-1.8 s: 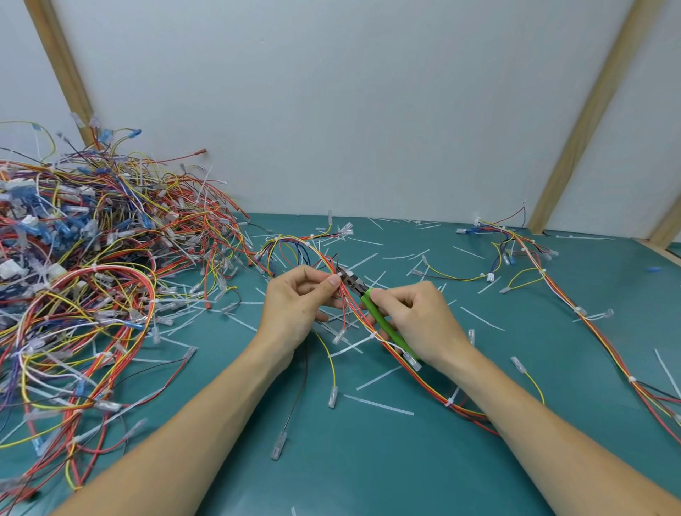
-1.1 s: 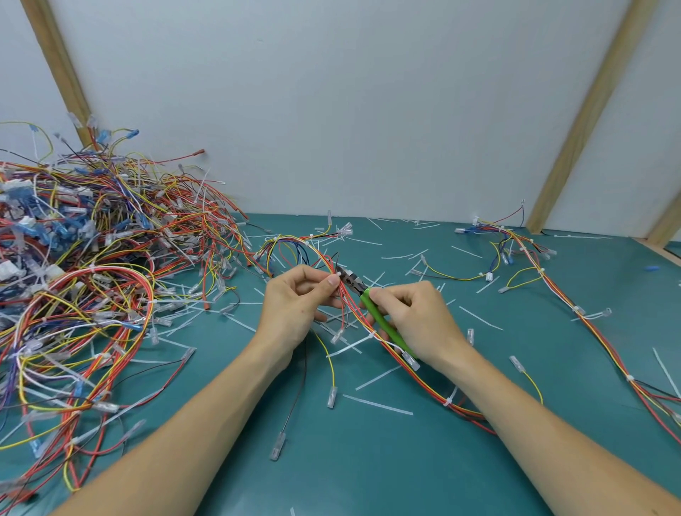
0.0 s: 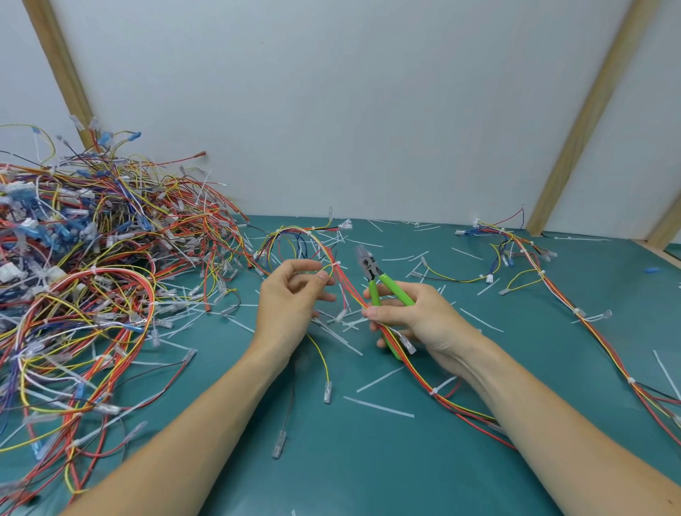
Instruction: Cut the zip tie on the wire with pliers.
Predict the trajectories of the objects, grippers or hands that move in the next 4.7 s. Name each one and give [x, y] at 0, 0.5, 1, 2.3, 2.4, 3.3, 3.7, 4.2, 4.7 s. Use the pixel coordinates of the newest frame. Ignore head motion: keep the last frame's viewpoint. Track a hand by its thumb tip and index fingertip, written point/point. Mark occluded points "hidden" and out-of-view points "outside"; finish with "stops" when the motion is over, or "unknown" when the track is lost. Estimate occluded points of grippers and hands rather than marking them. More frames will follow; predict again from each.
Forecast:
green-handled cutting pliers: [382, 287] [397, 277] [393, 273] [371, 298] [370, 301] [371, 310] stops
red and yellow zip-tied wire harness: [362, 306] [384, 298] [379, 300] [341, 297] [340, 297] [343, 302] stops
left hand: [324, 272]/[321, 270] [377, 297]/[373, 319] [376, 295]/[381, 299] [325, 275]/[322, 274] [323, 275]/[319, 276] [330, 278]/[324, 277] stops
right hand: [362, 313]/[362, 299] [378, 293]/[369, 281] [370, 287]/[367, 278] [377, 289]/[359, 303] [375, 291]/[359, 305] [370, 297]/[359, 315] [372, 300]/[368, 330] stops

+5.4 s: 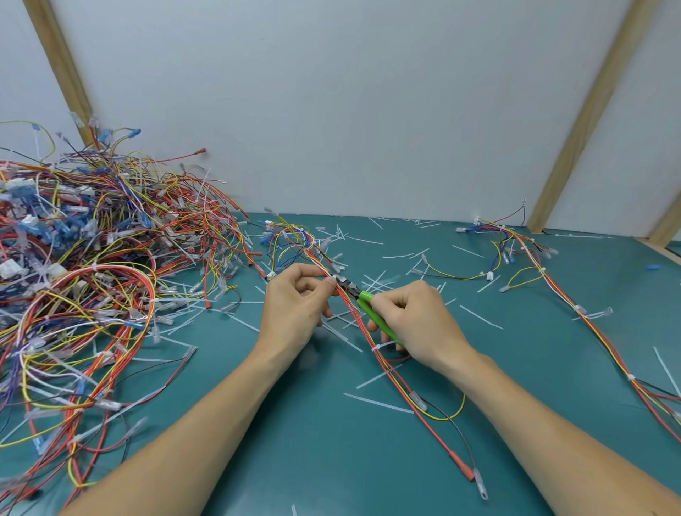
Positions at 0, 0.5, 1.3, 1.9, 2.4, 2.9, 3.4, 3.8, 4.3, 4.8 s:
green-handled cutting pliers: [370, 307] [394, 289] [380, 280] [384, 272] [395, 263] [400, 259] [374, 289] [363, 304] stops
red and yellow zip-tied wire harness: [344, 298] [338, 289] [322, 271] [336, 268] [340, 274] [342, 277] [312, 264] [307, 255] [312, 257] [320, 259]
left hand: [333, 278]/[325, 278] [324, 272]/[318, 274] [289, 255]/[288, 256] [364, 290]/[359, 285] [371, 295]/[366, 299] [368, 292]/[364, 288] [315, 267]/[316, 268] [308, 259]/[303, 257] [314, 259]/[312, 261] [325, 265]/[322, 267]
right hand: [373, 296]/[374, 331] [403, 275]/[386, 298] [357, 313]/[366, 293] [359, 298]/[370, 284] [372, 289]/[377, 273] [372, 283]/[382, 267] [378, 267]/[362, 288] [366, 284]/[346, 309] [361, 288]/[346, 307] [362, 287]/[347, 302]

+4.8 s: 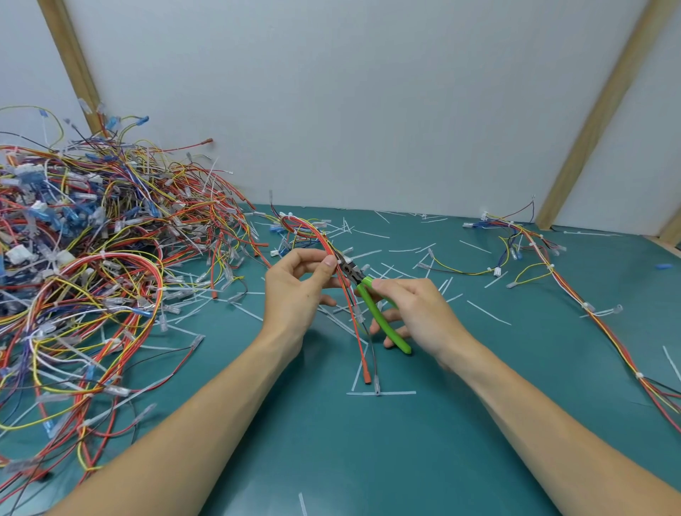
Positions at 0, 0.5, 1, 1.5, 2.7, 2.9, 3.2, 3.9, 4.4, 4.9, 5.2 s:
green-handled cutting pliers: [370, 298] [372, 300] [377, 299] [377, 298] [400, 280] [410, 273] [420, 270] [451, 292] stops
red and yellow zip-tied wire harness: [328, 251] [328, 253] [328, 253] [327, 253] [321, 251] [321, 251] [324, 253] [347, 262] [349, 271] [355, 279] [360, 282]
left hand: [333, 257]/[330, 258] [334, 261]/[330, 263] [334, 262]/[331, 265] [333, 263]/[330, 264] [327, 259]/[324, 259] [326, 258]/[324, 259] [329, 262]/[338, 255] [368, 285]/[374, 285] [346, 285]/[354, 276] [297, 243]/[316, 256] [338, 257]/[340, 258]
right hand: [370, 279]/[355, 294] [374, 284]/[357, 307] [371, 284]/[367, 316] [372, 282]/[370, 318] [399, 263]/[386, 282] [402, 266]/[393, 274] [406, 264]/[410, 268] [413, 249]/[408, 245] [375, 286]/[367, 282] [418, 285]/[417, 296] [457, 270]/[437, 258]

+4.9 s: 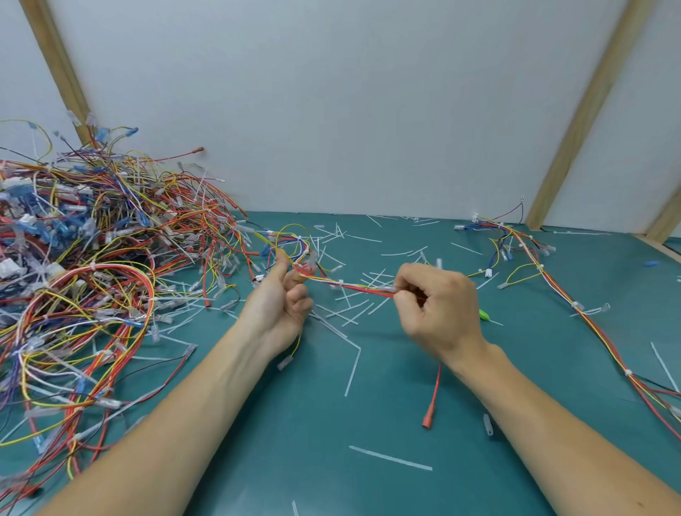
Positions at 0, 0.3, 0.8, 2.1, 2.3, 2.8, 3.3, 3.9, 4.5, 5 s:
red and yellow zip-tied wire harness: [346, 284] [352, 287] [392, 280] [455, 281] [453, 281] [437, 283] [369, 301] [362, 305] stops
left hand: [288, 250]/[307, 262] [329, 263]/[331, 264] [376, 291]/[385, 284] [329, 275]/[335, 282] [333, 287]/[349, 278] [320, 267]/[333, 261] [331, 287]/[351, 285] [331, 280]/[338, 261] [341, 274]/[343, 282] [356, 276]/[353, 276]
right hand: [408, 289]/[407, 300] [447, 273]/[427, 261] [397, 255]/[383, 268] [481, 249]/[460, 262] [476, 249]/[457, 264] [446, 249]/[429, 268] [361, 312]/[339, 298] [371, 280]/[365, 285] [366, 288]/[358, 283] [356, 289]/[350, 295]

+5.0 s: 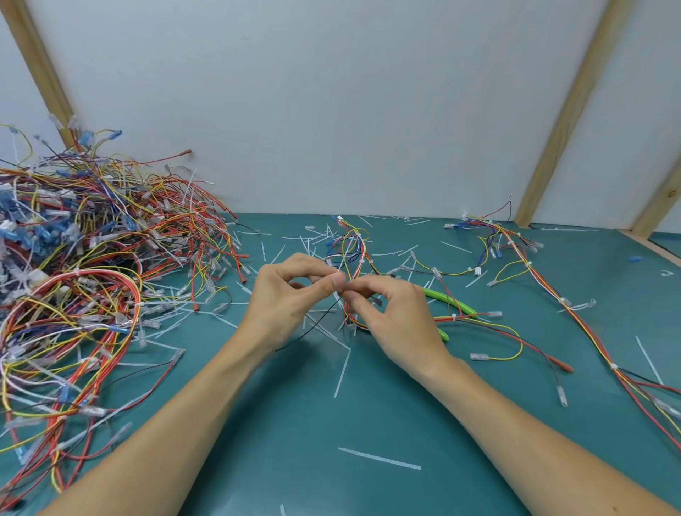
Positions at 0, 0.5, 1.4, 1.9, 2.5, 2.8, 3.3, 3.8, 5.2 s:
red and yellow zip-tied wire harness: [349, 306] [350, 303] [350, 315] [376, 334] [381, 311] [380, 311] [361, 281] [364, 280] [351, 288]
left hand: [343, 277]/[341, 277] [285, 270]/[264, 241] [337, 274]/[353, 285] [367, 311]/[368, 340] [299, 249]/[308, 272] [305, 248]/[321, 283] [324, 253]/[327, 274] [313, 260]/[320, 263] [347, 285]/[350, 285]
right hand: [345, 289]/[339, 297] [372, 273]/[365, 279] [409, 274]/[392, 260] [361, 279]/[357, 293] [378, 265]/[375, 257] [376, 264]/[372, 254] [357, 277]/[357, 268] [356, 288]/[357, 282] [350, 288]/[354, 292]

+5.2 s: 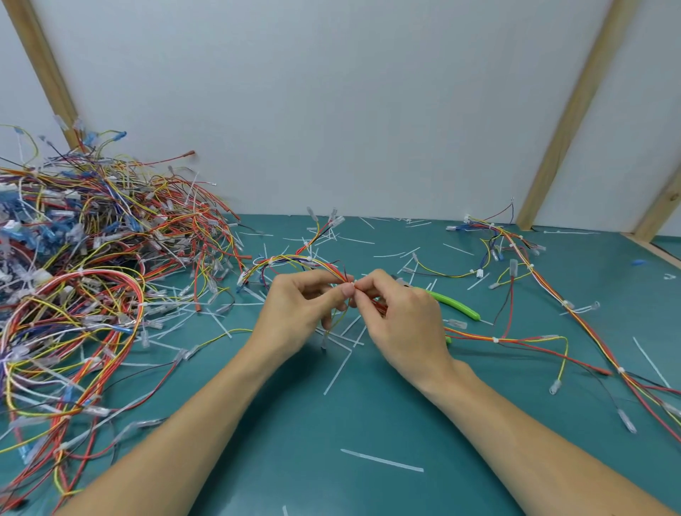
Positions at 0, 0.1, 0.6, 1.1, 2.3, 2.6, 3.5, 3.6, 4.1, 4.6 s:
red and yellow zip-tied wire harness: [353, 289] [353, 288] [341, 289] [330, 283] [329, 273] [331, 277] [399, 323] [392, 323] [381, 306] [361, 306]
left hand: [350, 287]/[352, 287] [349, 286]/[351, 288] [318, 267]/[315, 278] [276, 254]/[270, 254] [271, 243]/[278, 252] [277, 241]/[292, 248] [335, 289]/[353, 298] [316, 257]/[332, 270] [337, 265]/[337, 272] [306, 240]/[327, 247]
right hand: [353, 290]/[356, 293] [353, 290]/[356, 292] [346, 293]/[355, 298] [357, 295]/[357, 299] [351, 295]/[354, 296] [362, 296]/[342, 317] [397, 256]/[382, 275] [368, 275]/[360, 293] [347, 284]/[355, 272] [332, 305]/[331, 291]

